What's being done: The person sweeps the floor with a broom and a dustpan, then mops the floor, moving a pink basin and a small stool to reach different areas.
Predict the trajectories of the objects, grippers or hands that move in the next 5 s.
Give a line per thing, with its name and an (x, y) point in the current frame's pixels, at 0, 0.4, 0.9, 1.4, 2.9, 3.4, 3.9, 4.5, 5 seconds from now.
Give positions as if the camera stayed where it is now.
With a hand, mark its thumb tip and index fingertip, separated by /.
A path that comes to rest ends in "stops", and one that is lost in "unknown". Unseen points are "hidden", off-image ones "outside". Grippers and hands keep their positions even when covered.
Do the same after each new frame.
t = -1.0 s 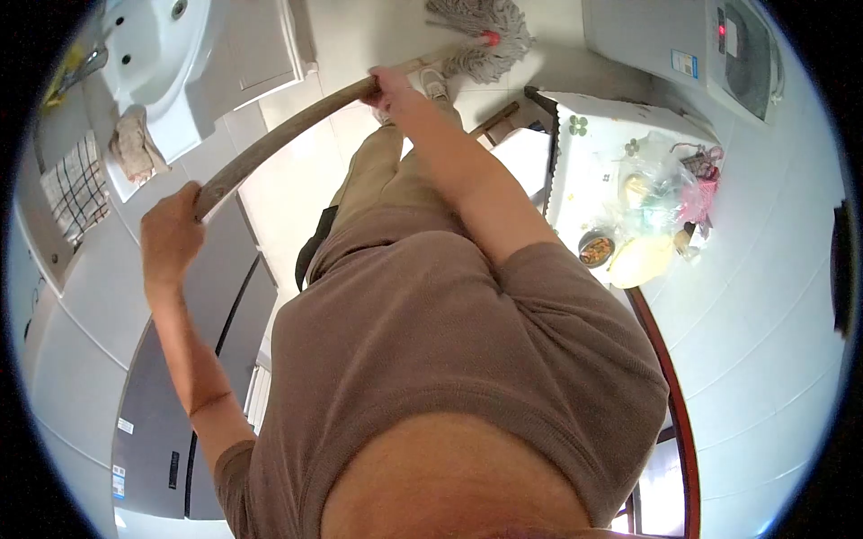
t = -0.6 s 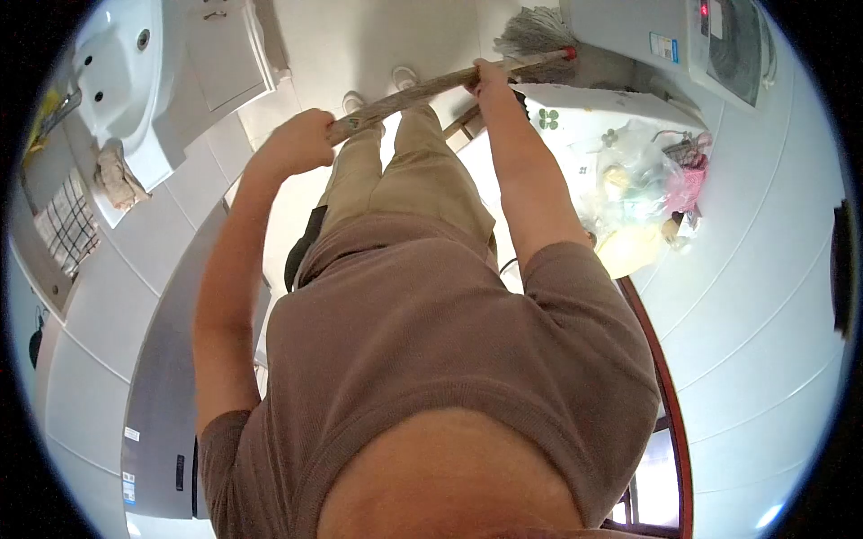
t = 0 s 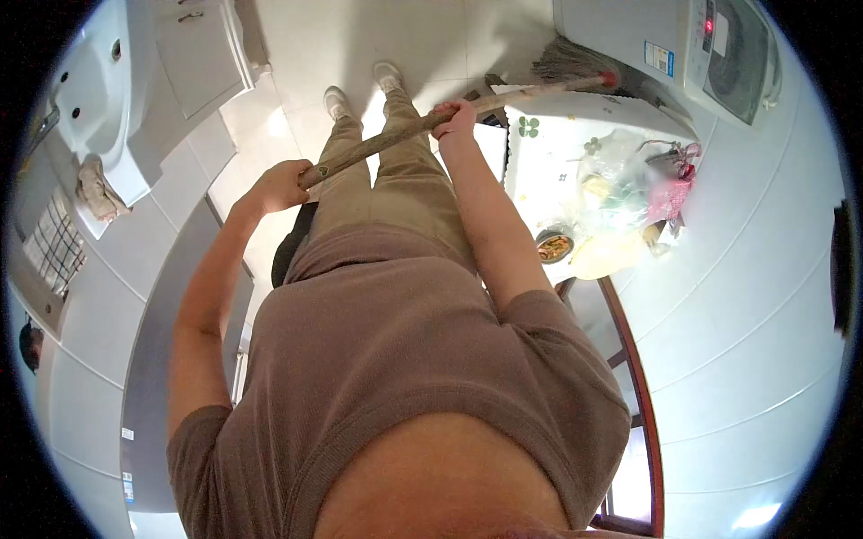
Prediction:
string mop with wooden handle: (485, 104) (545, 84) (515, 86) (376, 123) (533, 79) (362, 118) (240, 232) (234, 213) (259, 169)
left hand: (309, 192)/(312, 170) (415, 132)/(419, 118) (382, 164)/(376, 152) (254, 239)/(254, 223) (386, 151)/(384, 142) (219, 256)/(223, 248) (229, 373)/(225, 367) (264, 371)/(258, 364) (229, 319)/(222, 313)
right hand: (456, 97)/(450, 101) (523, 74)/(518, 78) (483, 91)/(484, 93) (364, 128)/(373, 126) (500, 82)/(500, 85) (353, 119)/(357, 118) (240, 226)/(248, 227) (236, 223)/(242, 220) (273, 108)/(274, 107)

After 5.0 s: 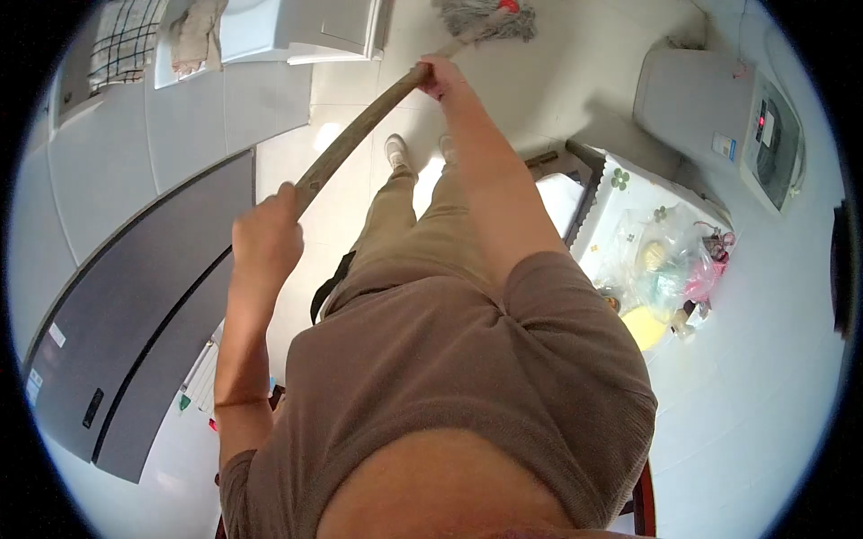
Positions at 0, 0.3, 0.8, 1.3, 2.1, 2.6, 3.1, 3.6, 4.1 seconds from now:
string mop with wooden handle: (410, 81) (483, 106) (416, 187) (307, 232) (324, 189) (354, 113) (344, 180) (363, 290) (351, 346)
left hand: (287, 214)/(285, 199) (348, 202)/(352, 184) (279, 266)/(285, 254) (219, 361)/(220, 350) (271, 336)/(269, 324) (344, 238)/(351, 233) (341, 323)/(351, 318) (369, 387)/(378, 386) (379, 425)/(384, 422)
right hand: (422, 55)/(420, 57) (495, 83)/(493, 86) (435, 158)/(436, 161) (306, 227)/(310, 229) (332, 182)/(337, 183) (372, 110)/(375, 115) (368, 173)/(374, 172) (385, 263)/(391, 261) (372, 314)/(377, 313)

